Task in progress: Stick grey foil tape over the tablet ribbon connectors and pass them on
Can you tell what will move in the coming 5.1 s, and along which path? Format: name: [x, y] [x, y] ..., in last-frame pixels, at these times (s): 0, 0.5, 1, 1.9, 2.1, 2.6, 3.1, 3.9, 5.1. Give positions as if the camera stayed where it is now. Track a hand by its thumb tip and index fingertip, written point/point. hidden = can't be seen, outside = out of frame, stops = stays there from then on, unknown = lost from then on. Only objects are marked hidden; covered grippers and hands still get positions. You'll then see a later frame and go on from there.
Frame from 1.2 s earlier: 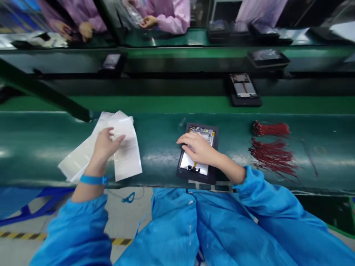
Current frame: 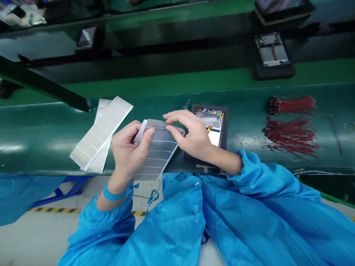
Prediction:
open tablet on black foam tray: [207, 134] [207, 134] [207, 134] [202, 127] [203, 128] [202, 125] stops
backing sheet of grey foil tape strips: [157, 149] [161, 144] [148, 128] stops
grey foil tape strip: hidden [176, 119] [215, 120] [209, 153] [206, 153] [206, 152] [206, 152] [209, 152] [207, 145]
left hand: [154, 129]/[151, 137] [174, 120]/[165, 126] [158, 115]/[148, 101] [192, 160]/[192, 157] [196, 162]/[197, 158] [197, 162]/[204, 153] [198, 162]/[205, 152] [200, 161]/[204, 151] [196, 156]/[207, 147]
right hand: [168, 126]/[166, 129] [188, 119]/[185, 125] [223, 119]/[226, 126] [214, 153]/[217, 156] [211, 152]/[214, 156] [212, 151]/[214, 154] [213, 150]/[214, 153] [216, 149]/[219, 151] [274, 140]/[270, 141]

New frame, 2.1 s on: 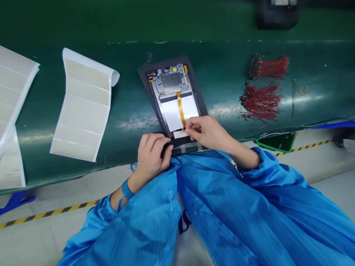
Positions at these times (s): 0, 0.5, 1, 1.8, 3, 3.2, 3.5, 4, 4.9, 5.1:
open tablet on black foam tray: [174, 101] [173, 97] [173, 97] [173, 97] [173, 97] [173, 97] [173, 97] [175, 94] stops
grey foil tape strip: [181, 134] [180, 133] [181, 132] [184, 132] [181, 124] stops
small part with thin red wire: hidden hidden hidden hidden hidden [242, 109] [219, 120] [198, 125] [191, 126] [191, 125]
left hand: [169, 146]/[170, 141] [172, 145]/[178, 134] [172, 145]/[180, 132] [175, 143]/[179, 131] [170, 139]/[181, 126] [190, 132]/[203, 124] [216, 123]/[215, 122] [181, 129]/[181, 118] [179, 138]/[189, 129] [183, 137]/[192, 129]
right hand: [187, 132]/[190, 136] [188, 130]/[190, 133] [188, 129]/[190, 133] [192, 127]/[196, 129] [247, 110]/[244, 111] [244, 108]/[240, 111] [224, 116]/[220, 121] [201, 123]/[200, 128] [195, 126]/[193, 128] [197, 125]/[194, 126]

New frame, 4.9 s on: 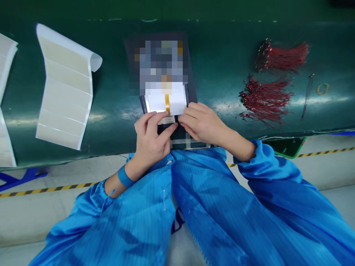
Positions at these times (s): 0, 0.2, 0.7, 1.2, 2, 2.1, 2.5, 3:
open tablet on black foam tray: [161, 83] [161, 83] [161, 85] [164, 64] outside stops
backing sheet of grey foil tape strips: [65, 87] [65, 87] [65, 87] [65, 87] [82, 112] [87, 117] [86, 126] [92, 137]
left hand: [165, 134]/[176, 126] [169, 133]/[179, 126] [155, 137]/[162, 124] [123, 118]/[113, 94] [50, 54]/[30, 27] [32, 63]/[24, 41] [3, 86]/[24, 89] [45, 113]/[55, 115]
right hand: [182, 123]/[181, 125] [184, 122]/[182, 123] [186, 129]/[175, 127] [161, 112]/[145, 96] [84, 75]/[69, 52] [67, 70]/[58, 58] [20, 83]/[49, 76] [92, 106]/[87, 104]

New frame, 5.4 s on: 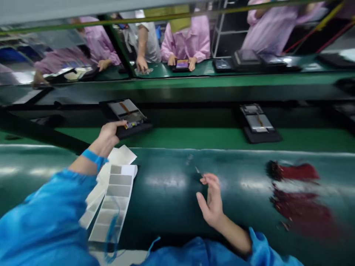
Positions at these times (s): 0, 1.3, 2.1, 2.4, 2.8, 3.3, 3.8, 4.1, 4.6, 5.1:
open tablet on black foam tray: [128, 117] [206, 206] [206, 198] stops
grey foil tape strip: [198, 171] [221, 178] [215, 241] [199, 241] [199, 240] [200, 240] [200, 238] [199, 238] [200, 237] [202, 239]
grey foil tape strip: hidden hidden [163, 225] [158, 252] [167, 254] hidden hidden hidden hidden [174, 234]
left hand: [126, 112]/[125, 112] [195, 211]/[188, 199] [176, 239]/[166, 227] [181, 251]/[172, 244] [185, 253]/[186, 239] [191, 252]/[197, 242] [190, 249]/[197, 241] [190, 249]/[196, 239] [189, 249]/[195, 237] [190, 256]/[194, 235]
right hand: [200, 193]/[203, 179] [231, 205]/[228, 184] [219, 239]/[223, 244] [204, 241]/[205, 247] [205, 240]/[206, 246] [207, 241]/[207, 248] [208, 242]/[208, 246] [207, 238]/[207, 239] [209, 236]/[212, 236] [217, 253]/[208, 236]

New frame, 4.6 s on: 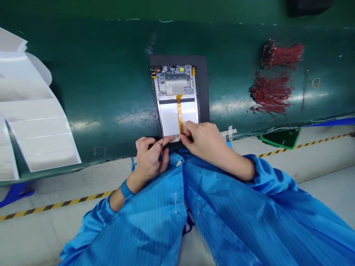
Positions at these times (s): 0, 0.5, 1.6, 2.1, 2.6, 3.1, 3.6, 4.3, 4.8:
open tablet on black foam tray: [178, 100] [178, 100] [178, 100] [178, 100] [178, 101] [183, 94] stops
grey foil tape strip: [175, 138] [178, 139] [178, 137] [174, 137] [183, 133] stops
grey foil tape strip: hidden [145, 142] [135, 132] [147, 125] [149, 121] [152, 117] [218, 76] [159, 108] [179, 123]
small part with thin red wire: hidden hidden hidden hidden hidden [246, 108] [220, 116] [194, 133] [192, 135]
left hand: [165, 150]/[169, 139] [167, 154]/[169, 138] [157, 150]/[160, 135] [162, 148]/[145, 129] [169, 150]/[172, 135] [172, 143]/[174, 129] [221, 119]/[220, 82] [180, 137]/[160, 112] [184, 146]/[184, 126]
right hand: [184, 135]/[187, 135] [192, 144]/[183, 135] [190, 146]/[182, 143] [176, 143]/[168, 144] [198, 141]/[187, 134] [250, 108]/[249, 108] [221, 115]/[215, 116] [197, 135]/[197, 135] [195, 136]/[194, 136]

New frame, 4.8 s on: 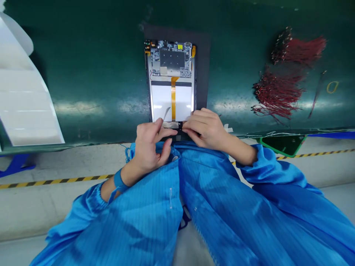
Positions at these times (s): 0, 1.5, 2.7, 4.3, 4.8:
grey foil tape strip: [166, 114] [163, 107] [172, 118] [154, 123] [128, 101]
left hand: [171, 140]/[167, 117] [177, 138]/[161, 109] [172, 139]/[169, 118] [151, 138]/[159, 126] [156, 143]/[145, 120]
right hand: [184, 130]/[184, 131] [184, 130]/[182, 131] [186, 129]/[185, 132] [185, 132]/[175, 124] [185, 138]/[180, 122]

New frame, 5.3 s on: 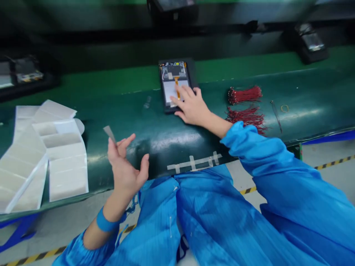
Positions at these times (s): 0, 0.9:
open tablet on black foam tray: [177, 85] [184, 40]
left hand: [150, 158]/[117, 138] [66, 98]/[50, 87]
right hand: [177, 115]/[170, 100] [142, 118]/[141, 124]

